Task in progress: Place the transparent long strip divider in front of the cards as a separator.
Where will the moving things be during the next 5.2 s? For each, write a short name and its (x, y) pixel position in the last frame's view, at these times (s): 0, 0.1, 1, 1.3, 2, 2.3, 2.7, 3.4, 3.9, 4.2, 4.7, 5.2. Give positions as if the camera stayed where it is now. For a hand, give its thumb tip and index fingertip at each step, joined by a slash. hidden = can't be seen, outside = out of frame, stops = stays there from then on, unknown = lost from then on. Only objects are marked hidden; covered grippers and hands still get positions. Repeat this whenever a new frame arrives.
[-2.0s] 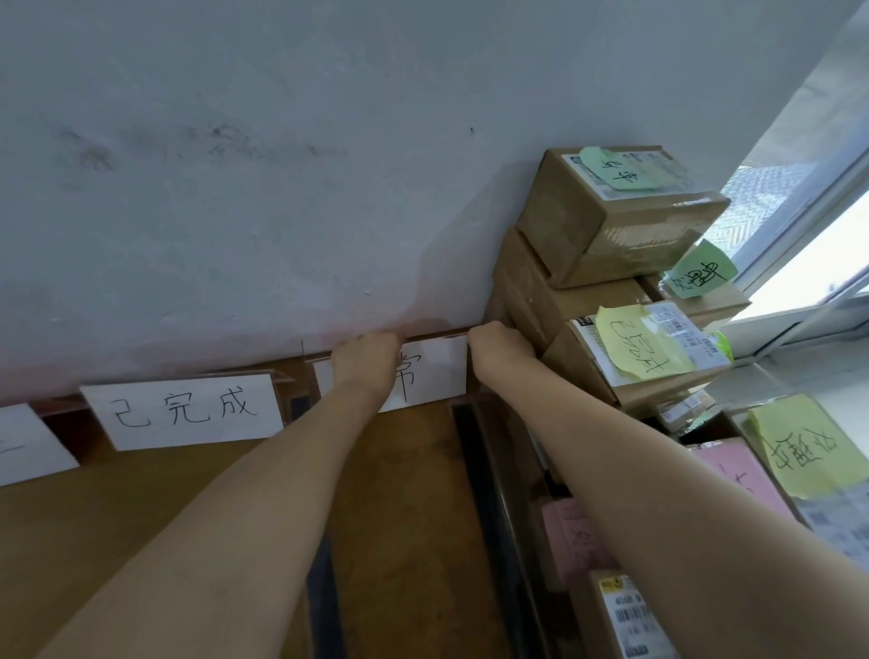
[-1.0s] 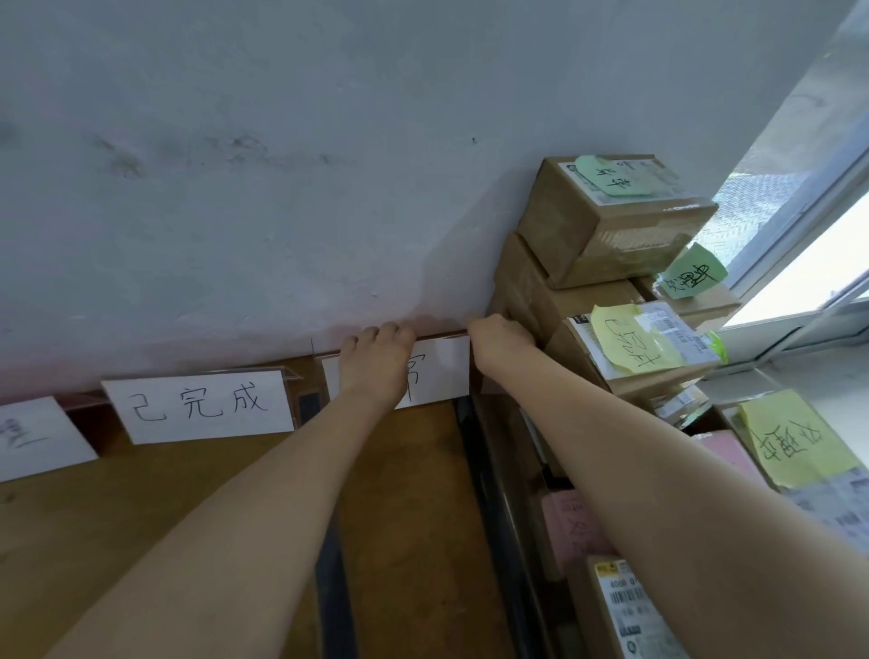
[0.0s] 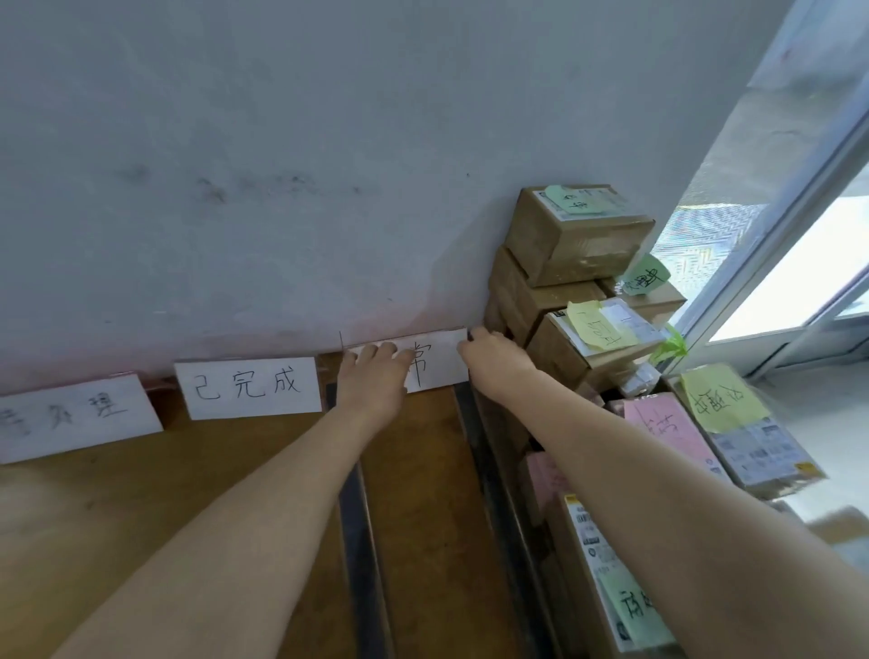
clear divider with dark strip: (505, 496) (505, 496) (513, 515) (515, 516) (520, 534) (523, 541) (497, 515) (497, 515) hidden hidden hidden hidden
clear divider with dark strip: (356, 510) (356, 510) (355, 538) (343, 548) (345, 567) (354, 567) (223, 545) stops
left hand: (398, 376)/(411, 338) (392, 390)/(409, 353) (368, 564)/(358, 495) (364, 565)/(357, 508) (370, 572)/(365, 533) (384, 566)/(375, 526) (372, 560)/(342, 518) outside outside outside outside outside
right hand: (481, 364)/(467, 352) (487, 380)/(475, 372) (558, 507)/(546, 486) (553, 506)/(544, 485) (511, 497)/(496, 475) (505, 505)/(494, 485) (473, 496)/(472, 485) outside/(23, 499) outside outside outside outside

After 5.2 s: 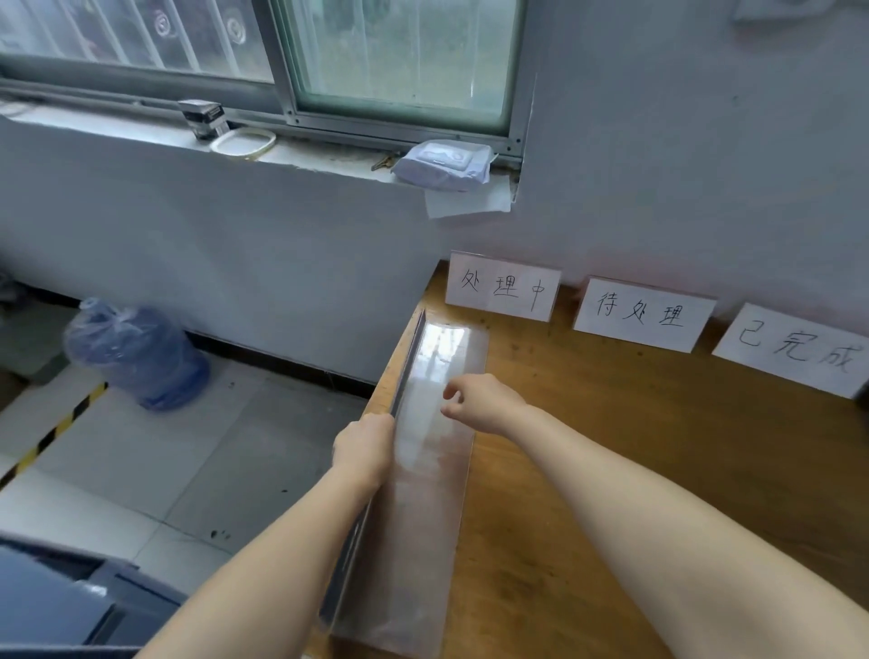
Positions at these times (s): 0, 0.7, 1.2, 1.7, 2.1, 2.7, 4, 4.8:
clear divider with dark strip: (415, 469) (464, 445) (517, 460) stops
clear divider with dark strip: hidden (437, 512) (437, 512) (415, 495) (398, 504) (398, 504) (482, 461) (492, 450)
left hand: (370, 432)/(380, 433) (422, 406)/(421, 405) (387, 449)/(372, 424) (366, 447)/(371, 445) (364, 439)/(372, 436) (367, 416)/(377, 397) (526, 391)/(502, 368) (535, 410)/(491, 387)
right hand: (441, 402)/(446, 393) (507, 405)/(504, 402) (560, 400)/(550, 397) (535, 389)/(533, 389) (519, 384)/(531, 397) (520, 392)/(530, 402) (522, 390)/(513, 358) (526, 413)/(526, 384)

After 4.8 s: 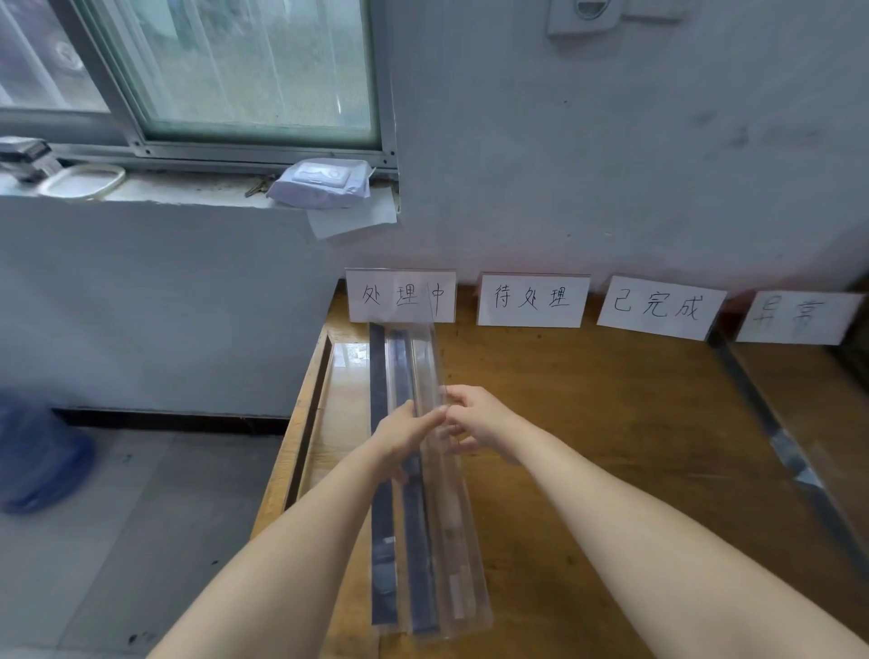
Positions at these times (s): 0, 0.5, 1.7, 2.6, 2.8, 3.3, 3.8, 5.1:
clear divider with dark strip: (437, 469) (435, 478) (503, 462) (637, 462) (607, 452) (601, 437) stops
clear divider with dark strip: (392, 469) (392, 473) (457, 481) (665, 489) (637, 485) (609, 471) (593, 462) (569, 476)
left hand: (450, 412)/(407, 398) (425, 409)/(399, 371) (446, 402)/(453, 426) (645, 395)/(661, 426) (615, 398)/(630, 427) (590, 391)/(603, 420) (583, 384)/(590, 409) (552, 407)/(568, 423)
right hand: (442, 417)/(439, 388) (433, 420)/(423, 389) (554, 411)/(551, 431) (772, 410)/(779, 430) (731, 398)/(733, 415) (710, 383)/(712, 400) (695, 382)/(702, 391) (691, 380)/(685, 385)

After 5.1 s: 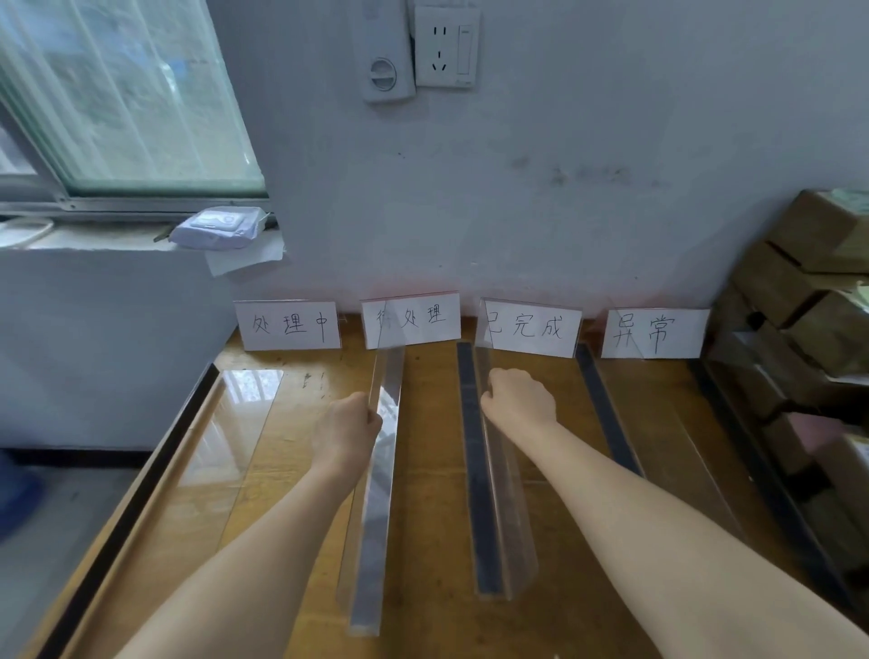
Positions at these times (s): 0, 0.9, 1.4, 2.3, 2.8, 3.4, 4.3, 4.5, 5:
clear divider with dark strip: (373, 478) (309, 457) (305, 456) (315, 446) (325, 418) (326, 411) (326, 406) (343, 388) (343, 388)
left hand: (361, 415)/(365, 428) (305, 405)/(298, 413) (328, 393)/(319, 394) (358, 316)/(350, 309) (354, 307)/(353, 311) (350, 300)/(352, 320) (356, 302)/(354, 302) (365, 298)/(362, 286) (449, 320)/(446, 308)
right hand: (491, 387)/(492, 392) (412, 378)/(409, 378) (400, 372)/(399, 368) (410, 317)/(406, 303) (411, 311)/(404, 294) (407, 293)/(401, 299) (405, 301)/(407, 292) (418, 303)/(421, 293) (507, 310)/(496, 302)

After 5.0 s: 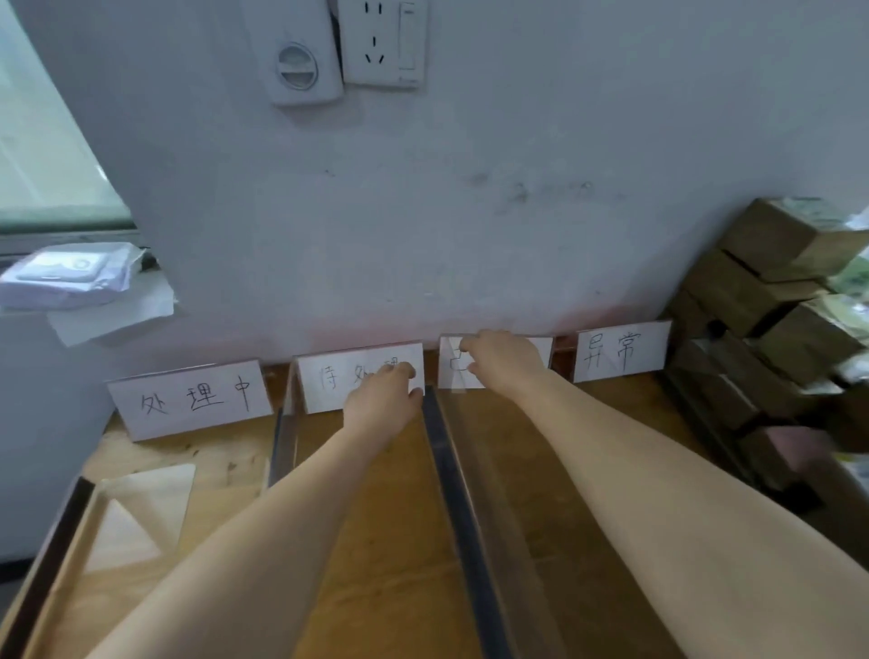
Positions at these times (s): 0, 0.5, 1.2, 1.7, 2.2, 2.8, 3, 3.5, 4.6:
clear divider with dark strip: (468, 516) (453, 509) (456, 490) (470, 481) (309, 544) stops
clear divider with dark strip: (102, 557) (102, 557) (102, 557) (102, 557) (102, 557) (102, 557) (102, 557) (102, 557) (95, 658)
left hand: (418, 381)/(411, 363) (468, 371)/(446, 369) (459, 366)/(450, 378) (460, 366)/(447, 371) (457, 366)/(441, 354) (254, 437)/(247, 428) (96, 524)/(103, 511) outside outside
right hand: (483, 358)/(466, 346) (498, 353)/(483, 337) (502, 332)/(473, 327) (496, 342)/(476, 335) (497, 348)/(491, 334) (340, 401)/(347, 371) (209, 475)/(225, 439) (86, 539)/(90, 509) (99, 528)/(108, 502)

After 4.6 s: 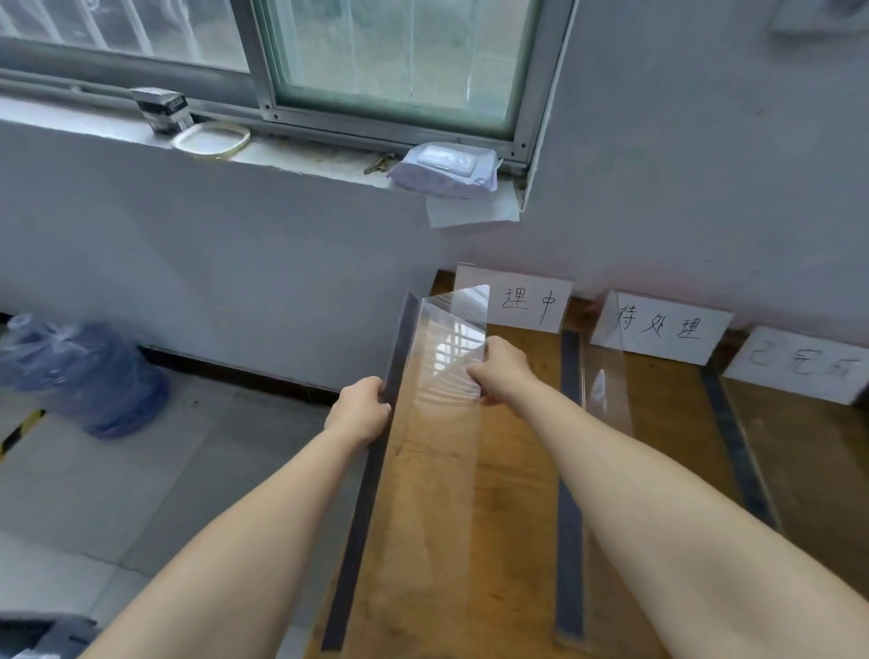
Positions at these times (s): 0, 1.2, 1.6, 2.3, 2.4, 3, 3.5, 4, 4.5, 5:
clear divider with dark strip: (414, 462) (393, 437) (397, 420) (417, 426) (415, 427) (418, 428) (416, 427) stops
left hand: (383, 402)/(384, 397) (424, 367)/(436, 351) (418, 344)/(427, 321) (449, 351)/(443, 322) (451, 358)/(445, 325) (459, 356)/(457, 311) (421, 360)/(441, 329) (432, 366)/(441, 333) (491, 361)/(489, 321) (681, 433)/(675, 386)
right hand: (478, 371)/(475, 354) (454, 307)/(464, 311) (553, 312)/(561, 300) (617, 355)/(617, 335) (619, 358)/(619, 340) (627, 394)/(638, 359) (634, 400)/(635, 381) (622, 402)/(630, 379) (632, 385)/(645, 372) (821, 463)/(819, 453)

